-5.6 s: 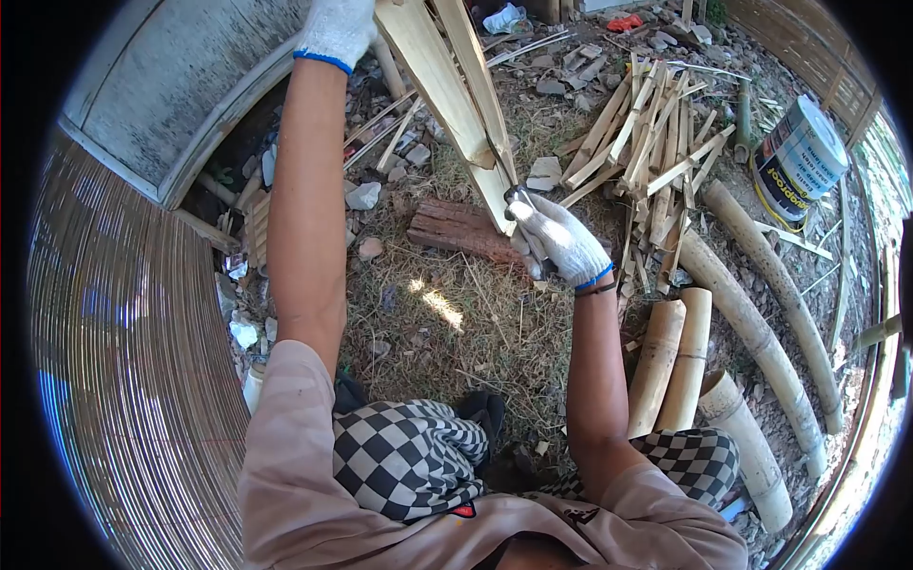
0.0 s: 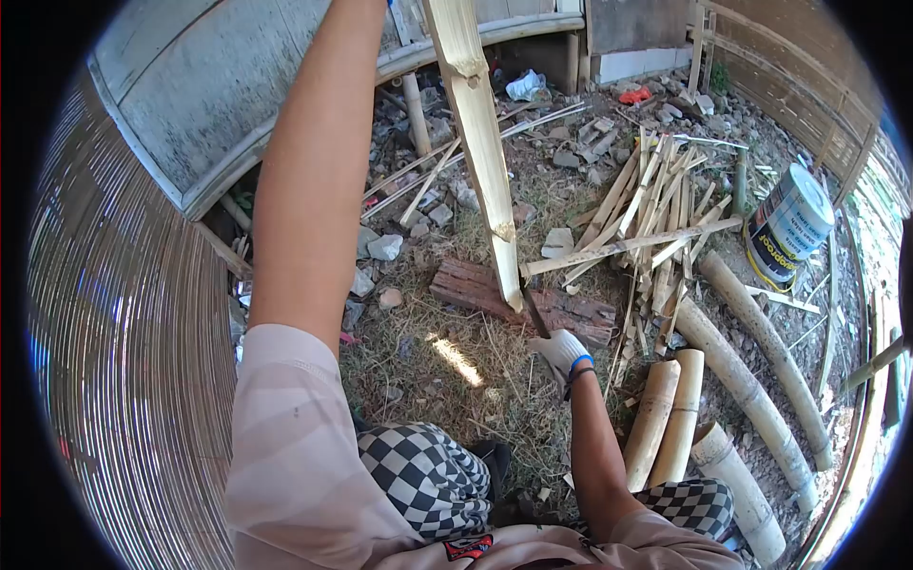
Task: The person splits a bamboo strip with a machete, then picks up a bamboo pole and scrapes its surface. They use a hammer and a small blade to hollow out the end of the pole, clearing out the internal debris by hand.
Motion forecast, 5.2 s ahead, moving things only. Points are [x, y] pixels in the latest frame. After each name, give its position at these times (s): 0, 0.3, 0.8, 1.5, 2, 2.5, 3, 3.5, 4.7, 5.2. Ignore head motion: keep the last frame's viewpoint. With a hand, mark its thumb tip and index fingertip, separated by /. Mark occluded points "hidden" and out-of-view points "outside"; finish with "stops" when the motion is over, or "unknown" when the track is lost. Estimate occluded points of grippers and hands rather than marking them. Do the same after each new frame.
machete with metal handle: [539, 322] [558, 297] [697, 18] outside outside outside outside hidden hidden outside
long bamboo strip: [478, 121] [497, 102] [464, 81] [456, 76] [468, 69] [491, 57] [475, 69] [441, 71] [501, 133] [510, 133]
left hand: outside [515, 9]/[517, 16] [477, 67]/[482, 77] [464, 67]/[483, 89] [479, 70]/[491, 91] [498, 64]/[508, 81] [494, 75]/[503, 89] [475, 161]/[490, 152] [520, 189]/[503, 178] [510, 210]/[493, 201]
right hand: [532, 343]/[545, 350] [561, 334]/[572, 327] [691, 96]/[674, 87] outside outside outside outside outside unknown

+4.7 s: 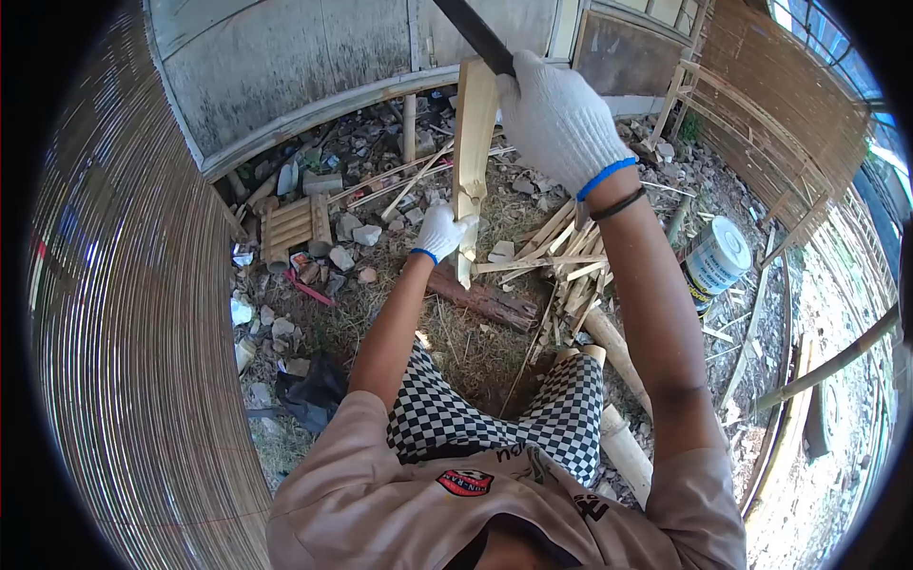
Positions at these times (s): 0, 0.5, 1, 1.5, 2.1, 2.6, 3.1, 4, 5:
machete with metal handle: [496, 57] [527, 71] [546, 94] [637, 133] [483, 176] [594, 255] [508, 121] hidden [695, 86]
long bamboo strip: [469, 182] [476, 179] [490, 177] [520, 176] [464, 198] [565, 248] [468, 158] hidden hidden
left hand: [474, 217]/[465, 208] [467, 226]/[458, 219] [463, 282]/[437, 265] [485, 233]/[473, 228] [460, 293]/[426, 275] [492, 283]/[480, 273] [474, 220]/[454, 200] unknown
right hand: [507, 71]/[526, 74] [533, 85]/[546, 89] [539, 113]/[557, 112] [628, 159]/[625, 154] [484, 207]/[505, 193] [565, 307]/[577, 299] [511, 160]/[522, 138] unknown

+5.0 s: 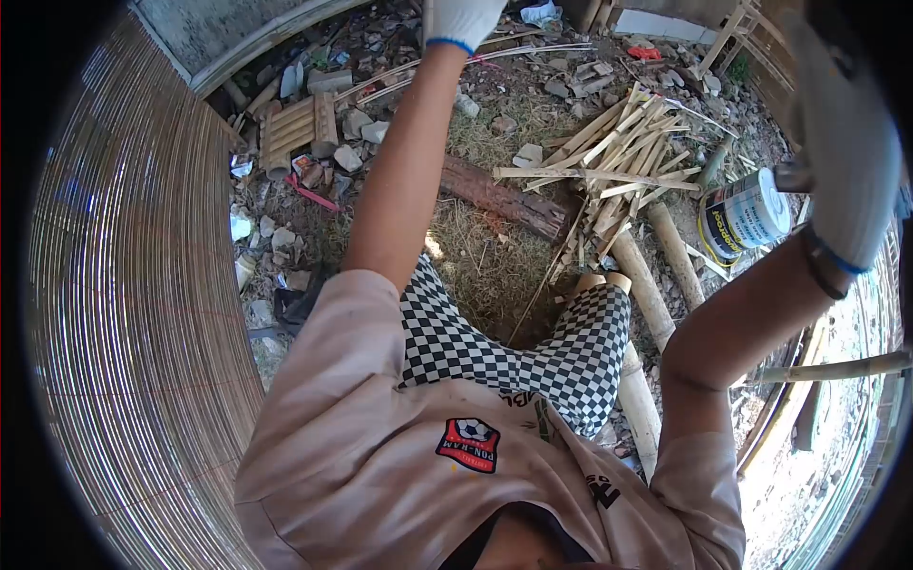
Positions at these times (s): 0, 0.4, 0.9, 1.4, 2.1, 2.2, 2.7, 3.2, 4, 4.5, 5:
machete with metal handle: hidden [546, 72] [787, 26] [550, 116] [538, 170] [521, 168] [542, 176] [525, 202] [524, 190] [567, 177] [539, 212]
long bamboo strip: hidden [527, 76] [536, 2] [533, 91] [522, 143] [512, 137] [541, 155] [525, 172] [523, 152] [560, 157] [552, 150]
left hand: [517, 46]/[500, 32] [491, 196]/[451, 176] [526, 55]/[498, 26] [491, 189]/[464, 148] [520, 220]/[518, 224] [511, 219]/[511, 219] [475, 195]/[464, 163] [593, 30]/[569, 11] [579, 22]/[553, 6] [556, 112]/[555, 75] [498, 183]/[478, 190]
right hand: [631, 47]/[638, 20] [560, 132]/[569, 110] [696, 57]/[700, 33] [565, 170]/[571, 157] [541, 217]/[545, 222] [505, 212]/[511, 217] [539, 236]/[546, 232] [517, 251]/[522, 234] [514, 217]/[521, 242] [567, 195]/[580, 216] [555, 226]/[565, 219]

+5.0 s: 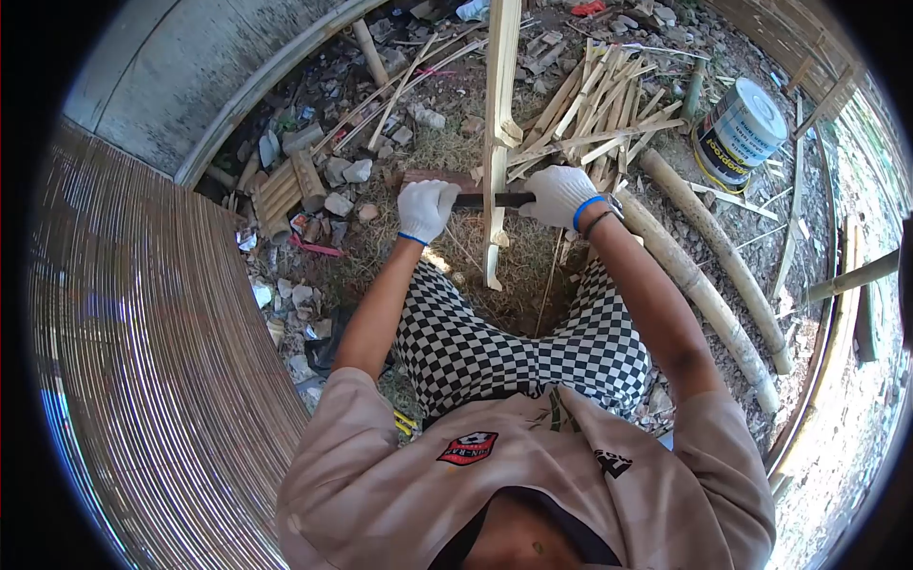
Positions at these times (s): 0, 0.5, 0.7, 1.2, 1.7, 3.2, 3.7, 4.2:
machete with metal handle: [506, 199] [475, 215] [490, 222] [467, 223] [480, 225] [472, 114] [432, 145] [343, 47]
long bamboo strip: [498, 135] [414, 147] [437, 151] [368, 180] [420, 151] [589, 39] [428, 101] [381, 35]
left hand: [457, 185]/[444, 198] [427, 201]/[428, 215] [431, 204]/[429, 220] [409, 209]/[409, 218] [434, 195]/[428, 210] [404, 232]/[418, 232] [397, 231]/[413, 230] [391, 232]/[404, 229]
right hand: [524, 208]/[534, 197] [497, 221]/[502, 214] [526, 234]/[529, 217] [497, 222]/[496, 221] [517, 234]/[520, 229] [503, 135]/[505, 134] [450, 156]/[457, 152] [410, 36]/[420, 39]

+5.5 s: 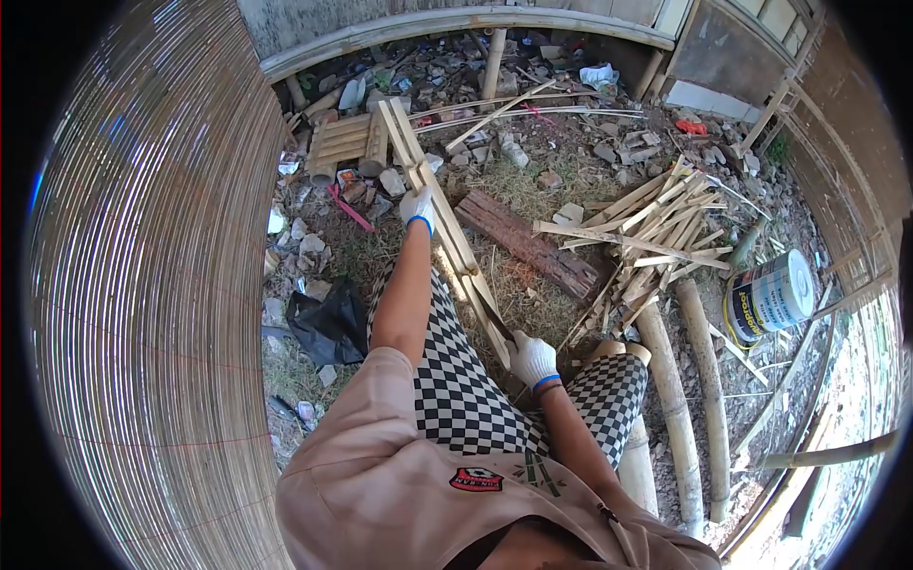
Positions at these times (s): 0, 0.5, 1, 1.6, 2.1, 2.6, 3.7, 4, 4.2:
machete with metal handle: [495, 319] [519, 307] [535, 317] stops
long bamboo strip: [442, 228] [508, 175] [581, 157] [511, 157] hidden hidden [482, 163] [434, 160] [465, 161]
split bamboo half: hidden hidden hidden hidden hidden hidden [670, 253] [671, 325] [684, 322]
left hand: [430, 184]/[425, 189] [519, 163]/[509, 162] [572, 182]/[568, 170] outside unknown
right hand: [507, 342]/[516, 343] [519, 328]/[525, 329] [623, 107]/[642, 92] [521, 43]/[516, 38] unknown

